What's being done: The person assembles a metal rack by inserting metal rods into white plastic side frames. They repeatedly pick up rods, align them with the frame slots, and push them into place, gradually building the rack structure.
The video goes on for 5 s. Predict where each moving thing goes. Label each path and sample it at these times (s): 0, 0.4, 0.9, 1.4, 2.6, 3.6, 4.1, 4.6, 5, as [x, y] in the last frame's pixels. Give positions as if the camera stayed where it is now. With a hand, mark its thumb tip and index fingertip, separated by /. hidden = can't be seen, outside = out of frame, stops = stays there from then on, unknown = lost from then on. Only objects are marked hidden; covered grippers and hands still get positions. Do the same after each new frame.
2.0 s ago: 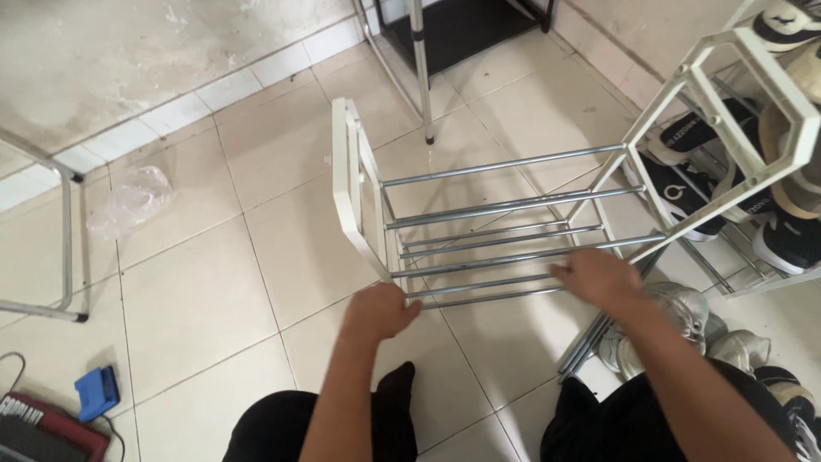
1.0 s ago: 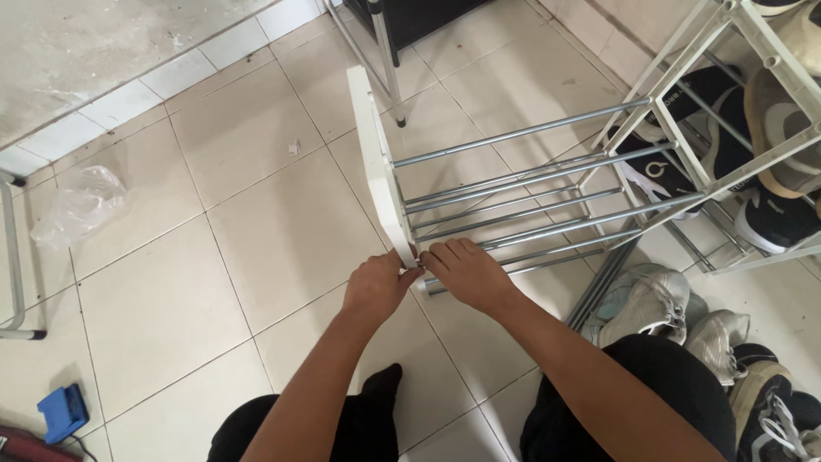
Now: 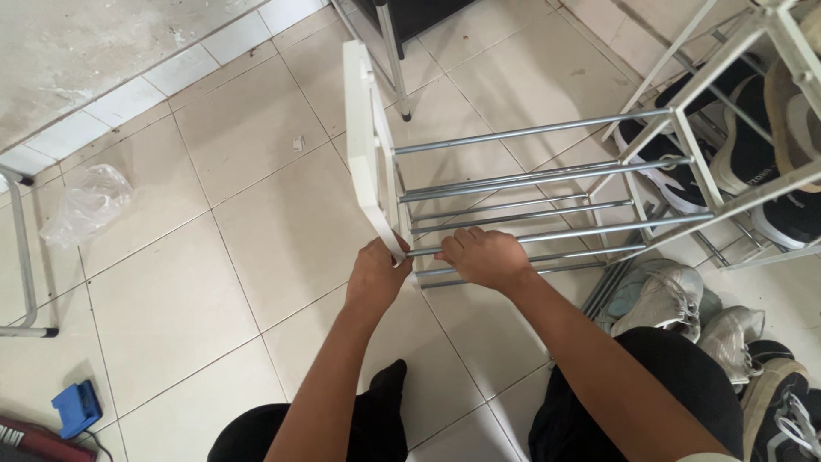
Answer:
white shoe rack with metal rods: [532, 180] [538, 185] [534, 191] [544, 185] [564, 174] [548, 180] [549, 180] [549, 174] [554, 179]
metal rod: [559, 234] [564, 236] [564, 225] [572, 218] [578, 218] [566, 227] [568, 225] stops
left hand: [410, 261]/[404, 252] [413, 250]/[399, 235] [413, 241]/[395, 222] [411, 233]/[399, 219] [424, 224]/[407, 215] [421, 241]/[405, 229] stops
right hand: [435, 253]/[458, 249] [437, 244]/[455, 245] [448, 239]/[450, 228] [485, 237]/[461, 216] [466, 237]/[459, 215] [439, 237]/[453, 238] [438, 245]/[431, 232] [420, 237]/[441, 246] [428, 232]/[443, 246]

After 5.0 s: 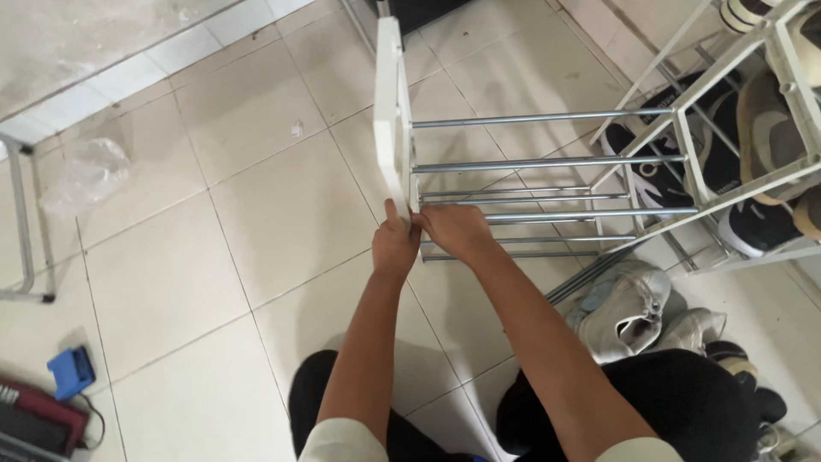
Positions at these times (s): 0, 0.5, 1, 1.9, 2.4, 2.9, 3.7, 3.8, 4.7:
white shoe rack with metal rods: [539, 169] [538, 167] [540, 163] [521, 166] [505, 180] [483, 175] [457, 178] stops
metal rod: [557, 216] [559, 212] [558, 211] [535, 211] [509, 225] [486, 221] [466, 226] [466, 228] [459, 231]
left hand: [417, 225]/[397, 214] [416, 227]/[401, 210] [412, 225]/[402, 209] [405, 214]/[391, 206] [380, 217]/[350, 218] [496, 275]/[488, 255] [607, 228]/[594, 227] [614, 228]/[593, 227] [618, 233]/[581, 233]
right hand: [417, 218]/[432, 231] [420, 228]/[424, 224] [411, 228]/[430, 228] [532, 226]/[542, 195] [644, 218]/[657, 245] [640, 221]/[652, 228] [630, 224]/[635, 227] [628, 224]/[636, 228] [629, 222]/[629, 220]

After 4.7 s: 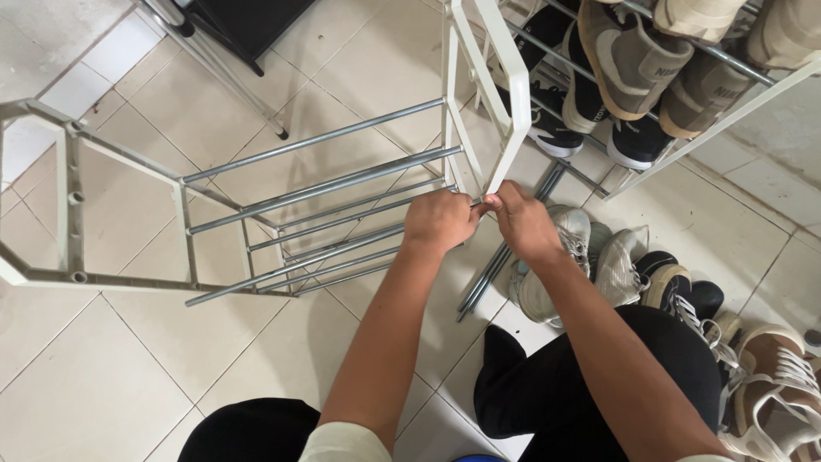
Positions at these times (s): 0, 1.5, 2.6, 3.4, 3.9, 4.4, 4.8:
metal rod: [336, 252] [480, 252] [489, 231] [489, 231] [490, 242] stops
metal rod: [326, 190] [326, 190] [326, 190] [326, 190] [326, 190] [326, 190] [256, 213]
left hand: [488, 207]/[460, 217] [390, 296]/[371, 300] [433, 313]/[414, 318] [414, 283]/[408, 284] [402, 274]/[395, 270] [247, 255]/[236, 242] [216, 266]/[190, 235]
right hand: [489, 196]/[492, 193] [603, 216]/[588, 204] [468, 243]/[474, 239] [475, 254]/[478, 246] [458, 266]/[463, 250] [397, 232]/[388, 204] [358, 196]/[343, 158]

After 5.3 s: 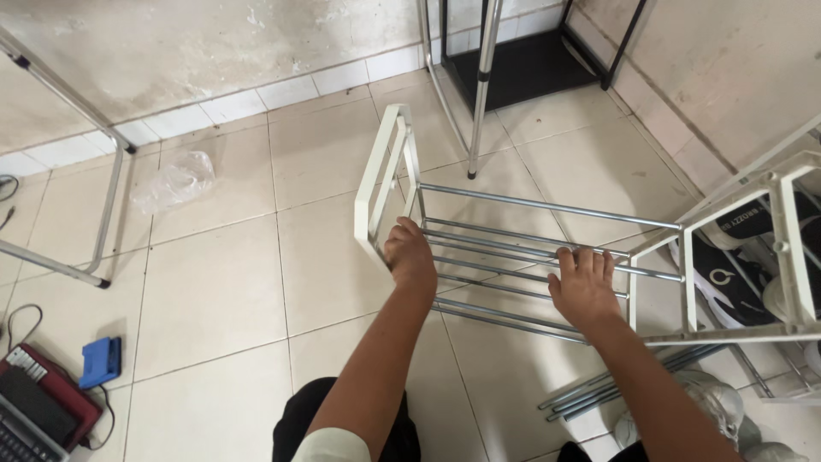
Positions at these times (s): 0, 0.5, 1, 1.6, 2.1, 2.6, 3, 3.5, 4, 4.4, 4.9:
white shoe rack with metal rods: [545, 257] [540, 261] [540, 263] [540, 266] [540, 274] [540, 284] [544, 287] [541, 278] [544, 276] [549, 280] [548, 281]
metal rod: [552, 254] [550, 259] [549, 259] [551, 261] [557, 274] [558, 287] [559, 288] [553, 276] stops
left hand: [413, 262]/[400, 218] [408, 249]/[391, 237] [406, 249]/[389, 236] [409, 251]/[389, 235] [407, 261]/[396, 246] [411, 252]/[397, 247] [414, 254]/[402, 247] [409, 257]/[399, 243] [414, 249]/[405, 242] stops
right hand: [553, 278]/[565, 251] [499, 279]/[489, 246] [443, 253]/[468, 255] [451, 262]/[446, 239] [427, 249]/[452, 271] [431, 265]/[426, 252] [427, 257]/[430, 261] [423, 253]/[421, 248] [419, 255]/[419, 249] [421, 248]/[427, 254] [422, 249]/[429, 251]

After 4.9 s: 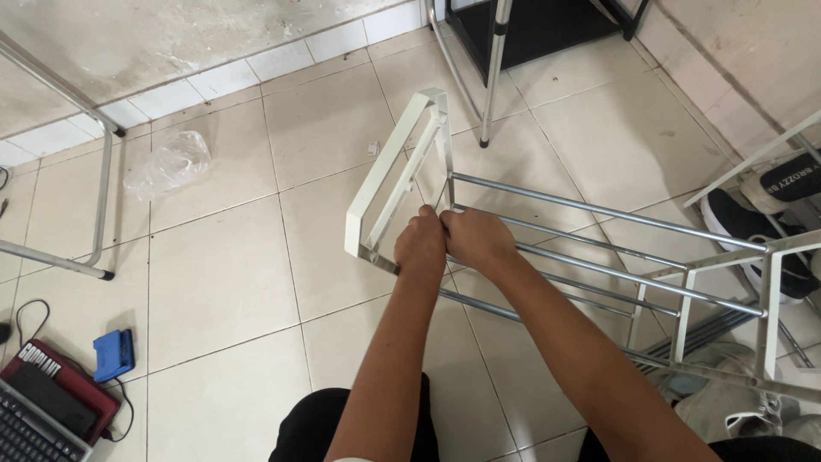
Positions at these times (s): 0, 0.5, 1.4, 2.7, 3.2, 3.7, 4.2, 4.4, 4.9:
white shoe rack with metal rods: [580, 263] [581, 271] [557, 255] [528, 254] [513, 251] [521, 252] [519, 251] [517, 252] [514, 260]
metal rod: [603, 267] [609, 275] [609, 275] [575, 254] [551, 244] [554, 244] [556, 242] [573, 243] [550, 258]
left hand: [435, 228]/[424, 221] [456, 243]/[419, 203] [503, 237]/[510, 200] [594, 257]/[591, 236] [623, 246]/[611, 242] [661, 246]/[638, 237] [660, 231]/[635, 244] [663, 243]/[665, 224] [674, 231]/[646, 244]
right hand: [442, 232]/[449, 234] [531, 270]/[537, 244] [709, 308]/[757, 276] [694, 282]/[708, 247] [692, 258]/[710, 242] [700, 251]/[719, 233] [696, 248]/[716, 230] [693, 246]/[716, 227] [684, 241]/[709, 230]

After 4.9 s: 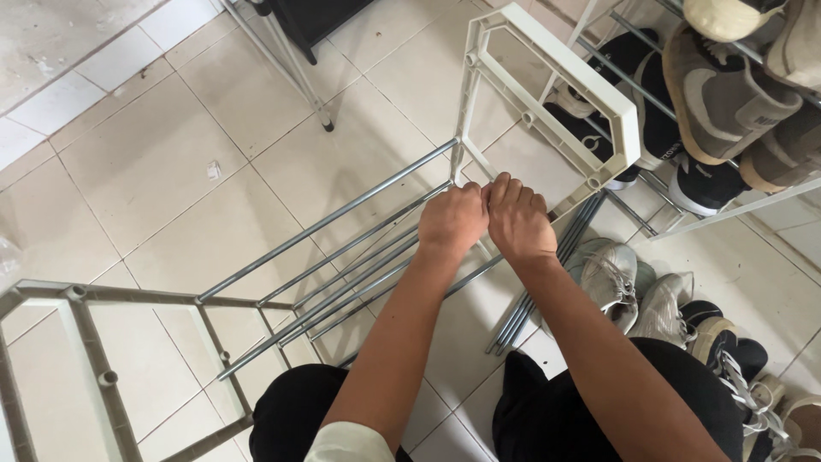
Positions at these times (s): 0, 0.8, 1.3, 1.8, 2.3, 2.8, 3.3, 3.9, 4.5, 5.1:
white shoe rack with metal rods: [357, 269] [341, 282] [341, 280] [336, 282] [336, 281] [335, 259] [347, 270] stops
metal rod: [357, 280] [336, 285] [336, 288] [332, 293] [289, 305] [317, 322] [322, 319] [539, 283] [597, 247] [543, 283]
left hand: [488, 186]/[472, 205] [461, 209]/[459, 214] [480, 205]/[459, 204] [478, 199]/[454, 213] [435, 217]/[420, 227] [437, 263]/[435, 250] [434, 303]/[416, 278] [439, 326]/[412, 332] [521, 351]/[496, 355] [530, 312]/[517, 292]
right hand: [498, 194]/[513, 177] [512, 222]/[521, 213] [509, 222]/[513, 214] [504, 222]/[509, 219] [502, 222]/[507, 201] [483, 209]/[488, 174] [467, 291]/[463, 288] [574, 277]/[576, 264] [567, 286]/[555, 265] [533, 281]/[539, 275]

